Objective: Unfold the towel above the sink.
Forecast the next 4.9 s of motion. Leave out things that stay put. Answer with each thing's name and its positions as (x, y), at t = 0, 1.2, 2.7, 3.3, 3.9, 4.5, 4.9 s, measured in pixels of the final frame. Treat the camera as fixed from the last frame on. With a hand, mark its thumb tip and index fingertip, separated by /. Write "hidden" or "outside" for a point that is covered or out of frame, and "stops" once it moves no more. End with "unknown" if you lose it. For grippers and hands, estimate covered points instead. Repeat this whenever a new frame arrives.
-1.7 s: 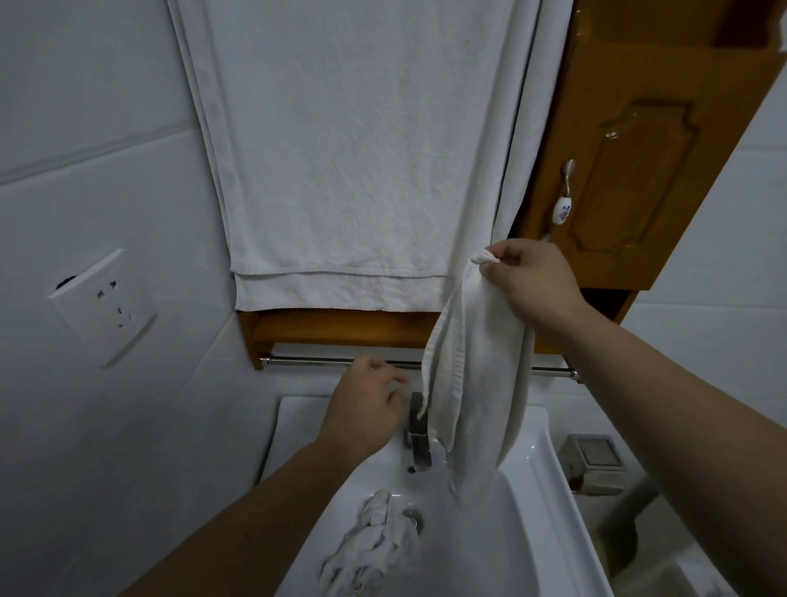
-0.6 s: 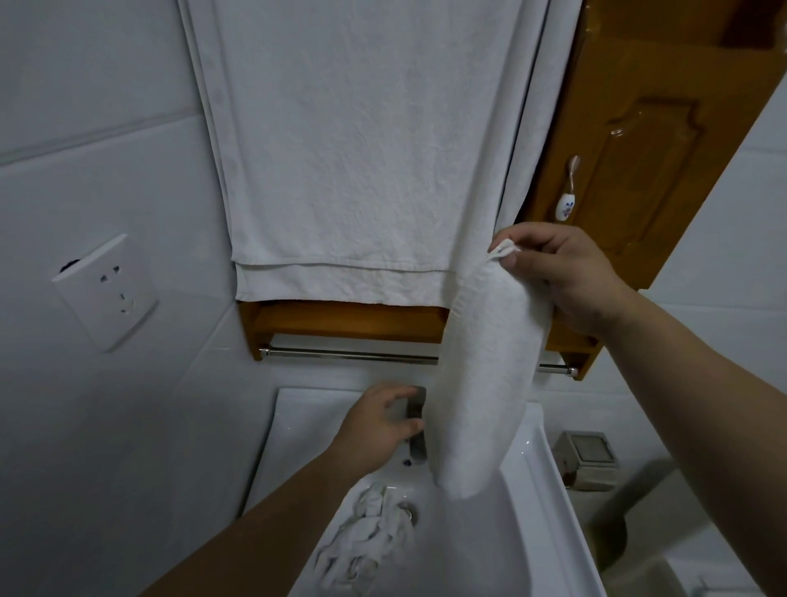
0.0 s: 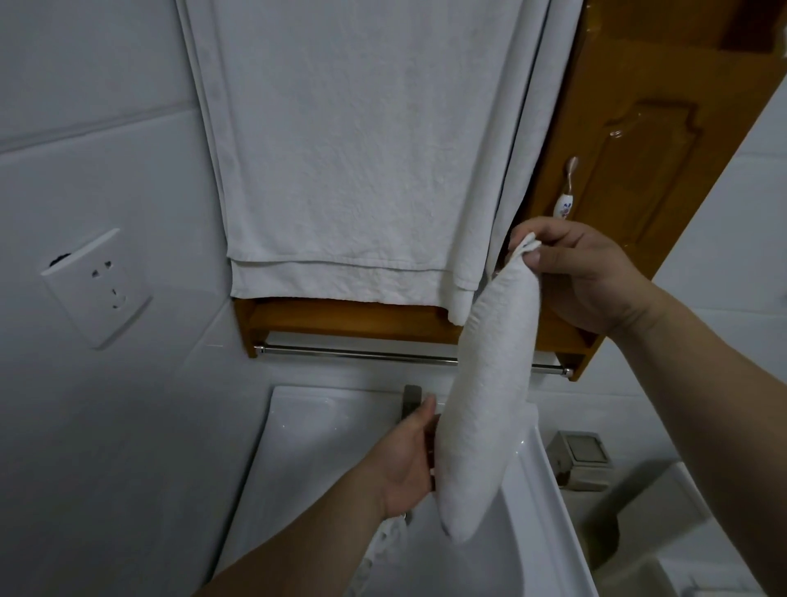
small white hand towel: (486, 394) (435, 439) (443, 406) (439, 408) (438, 404) (444, 416) (438, 404)
left hand: (438, 397)/(467, 416) (418, 343)/(422, 357) (435, 330)/(443, 327) (432, 336)/(438, 334) (409, 319)/(418, 318) (450, 329)/(450, 306) (392, 298)/(402, 293)
right hand: (523, 261)/(512, 248) (421, 328)/(410, 321) (460, 325)/(457, 309) (449, 330)/(449, 312) (445, 336)/(452, 317) (442, 329)/(454, 331) (452, 332)/(451, 323)

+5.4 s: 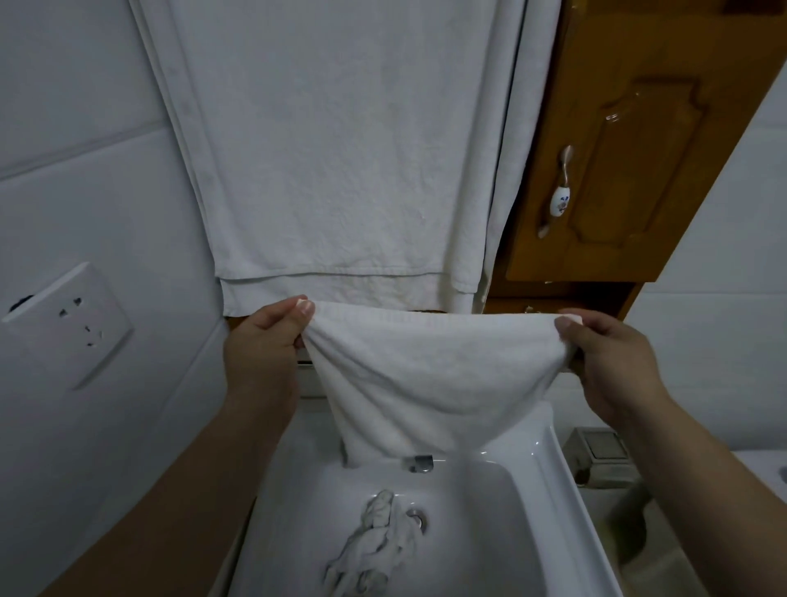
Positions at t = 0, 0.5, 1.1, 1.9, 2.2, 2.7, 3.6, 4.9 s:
small white hand towel: (430, 375) (435, 410) (427, 412) (416, 410) (428, 428) (421, 400) (444, 355) (458, 296)
left hand: (308, 305)/(307, 299) (319, 313)/(308, 301) (428, 301)/(419, 300) (419, 303)/(427, 300) (409, 315)/(425, 307) (414, 316)/(418, 307) (365, 291)/(362, 284) (424, 197)/(426, 197)
right hand: (561, 323)/(558, 316) (557, 321)/(562, 319) (449, 300)/(444, 284) (420, 319)/(427, 310) (422, 321)/(432, 312) (408, 316)/(426, 315) (461, 286)/(461, 286) (509, 185)/(504, 183)

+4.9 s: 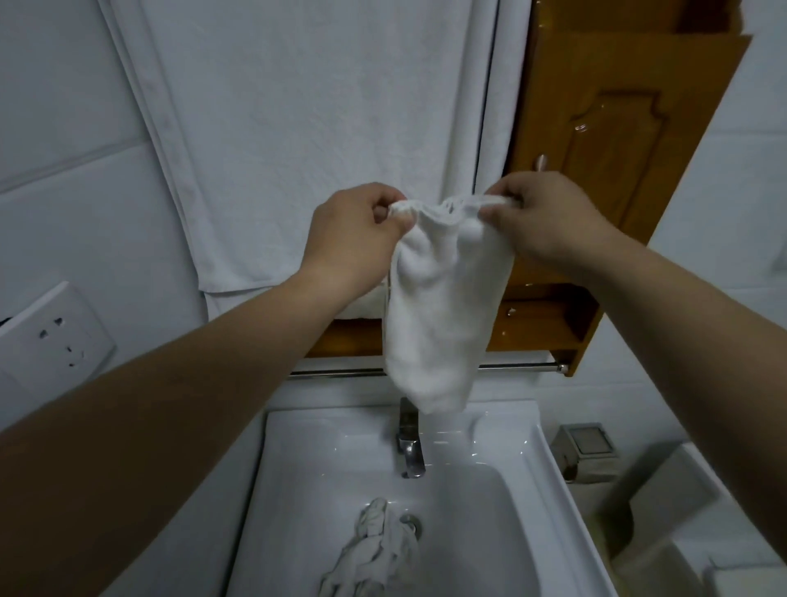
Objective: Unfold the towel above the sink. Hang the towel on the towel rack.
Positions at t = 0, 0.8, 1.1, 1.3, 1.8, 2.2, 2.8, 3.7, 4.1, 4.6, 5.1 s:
small white hand towel: (443, 302) (481, 356) (520, 398) (528, 411) (520, 380) (509, 392) (514, 396) (505, 398) (503, 400) (506, 403) (491, 385)
left hand: (406, 207)/(408, 207) (449, 282)/(450, 281) (481, 342)/(480, 338) (489, 371)/(489, 366) (491, 359)/(489, 354) (480, 366)/(475, 373) (463, 365)/(440, 376) (462, 360)/(438, 372) (463, 366)/(439, 374) (469, 380)/(448, 364) (472, 380)/(449, 368)
right hand: (486, 194)/(482, 192) (536, 281)/(532, 282) (560, 334)/(561, 328) (563, 359)/(564, 350) (539, 365)/(545, 361) (520, 361)/(520, 351) (497, 361)/(520, 376) (487, 359)/(509, 374) (489, 353)/(503, 371) (482, 356)/(506, 375) (484, 368)/(496, 365)

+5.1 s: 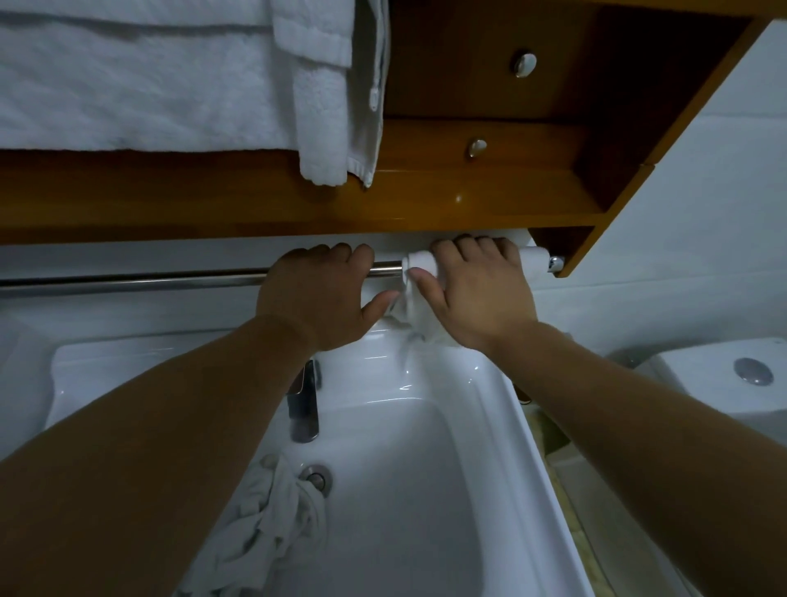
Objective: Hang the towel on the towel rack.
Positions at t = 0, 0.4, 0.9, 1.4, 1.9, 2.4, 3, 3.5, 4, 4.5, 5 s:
small white hand towel: (433, 295) (458, 328) (447, 324) (459, 284) (464, 286) (472, 277) (469, 294) (463, 285) (465, 289) (460, 303) (458, 306)
left hand: (396, 288)/(357, 267) (393, 285)/(353, 270) (392, 286)/(352, 270) (386, 284)/(354, 269) (376, 281)/(355, 267) (371, 279)/(352, 265) (366, 280)/(350, 270) stops
right hand: (420, 266)/(444, 260) (399, 237)/(446, 279) (410, 240)/(433, 253) (406, 329)/(448, 298) (435, 325)/(449, 311) (442, 304)/(451, 300) (451, 340)/(480, 321) (456, 325)/(455, 306) (435, 339)/(447, 330) (398, 381)/(405, 359) (378, 411)/(396, 363)

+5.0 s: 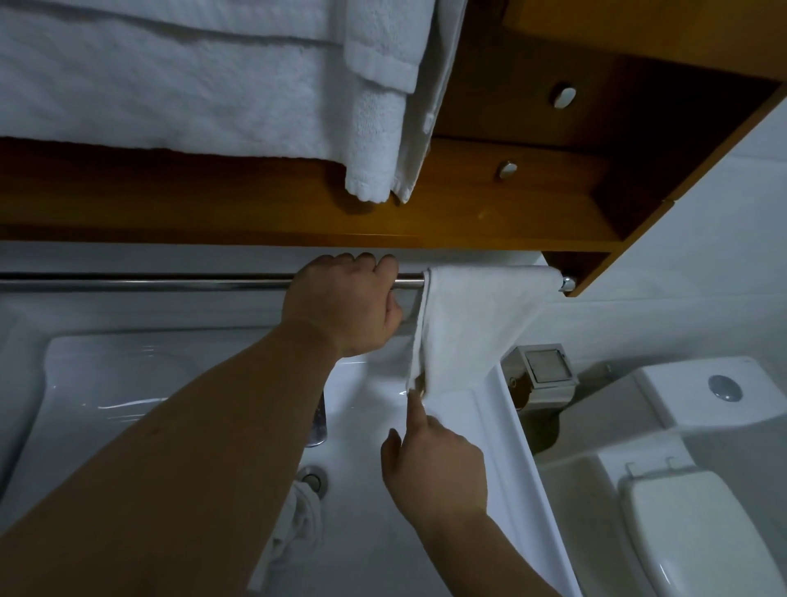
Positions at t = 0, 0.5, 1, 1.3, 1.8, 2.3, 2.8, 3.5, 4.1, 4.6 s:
small white hand towel: (473, 320) (480, 312) (485, 301) (484, 307) (487, 304) (484, 309) (483, 312) (483, 316) (481, 315) (494, 314)
left hand: (386, 291)/(373, 282) (382, 292)/(371, 282) (382, 291)/(369, 285) (380, 292)/(369, 284) (381, 294)/(369, 283) (381, 294)/(372, 283) (383, 296)/(374, 282) (385, 294)/(375, 281) (415, 298)/(395, 260) (479, 291)/(431, 274)
right hand: (392, 420)/(409, 373) (425, 341)/(438, 363) (440, 317)/(449, 320) (441, 330)/(444, 328) (442, 314)/(450, 316) (436, 345)/(442, 336) (428, 333)/(434, 347) (448, 349)/(452, 359) (442, 368)/(436, 374) (451, 372)/(448, 375)

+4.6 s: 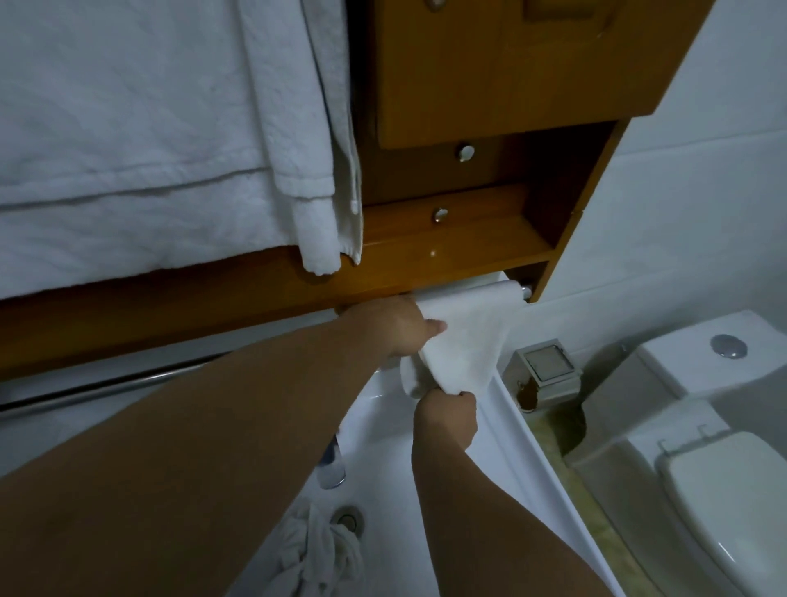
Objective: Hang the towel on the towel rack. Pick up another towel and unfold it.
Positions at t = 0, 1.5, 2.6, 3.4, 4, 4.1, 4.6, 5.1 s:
small white hand towel: (467, 332) (463, 342) (450, 344) (455, 353) (433, 362) (428, 344) (479, 316) (479, 316)
crumpled white towel: (307, 554) (307, 554) (307, 554) (307, 554) (307, 554) (307, 554) (307, 554) (275, 584)
left hand: (443, 318)/(403, 310) (457, 313)/(418, 298) (459, 314)/(420, 304) (437, 306)/(441, 282) (365, 530)/(368, 487) (326, 547)/(321, 505) (290, 580)/(268, 528) (311, 570)/(290, 548)
right hand: (444, 392)/(444, 395) (481, 428)/(488, 421) (473, 343)/(475, 321) (456, 321)/(463, 316) (443, 352)/(423, 290) (424, 366)/(408, 310) (343, 506)/(334, 475) (306, 538)/(316, 495)

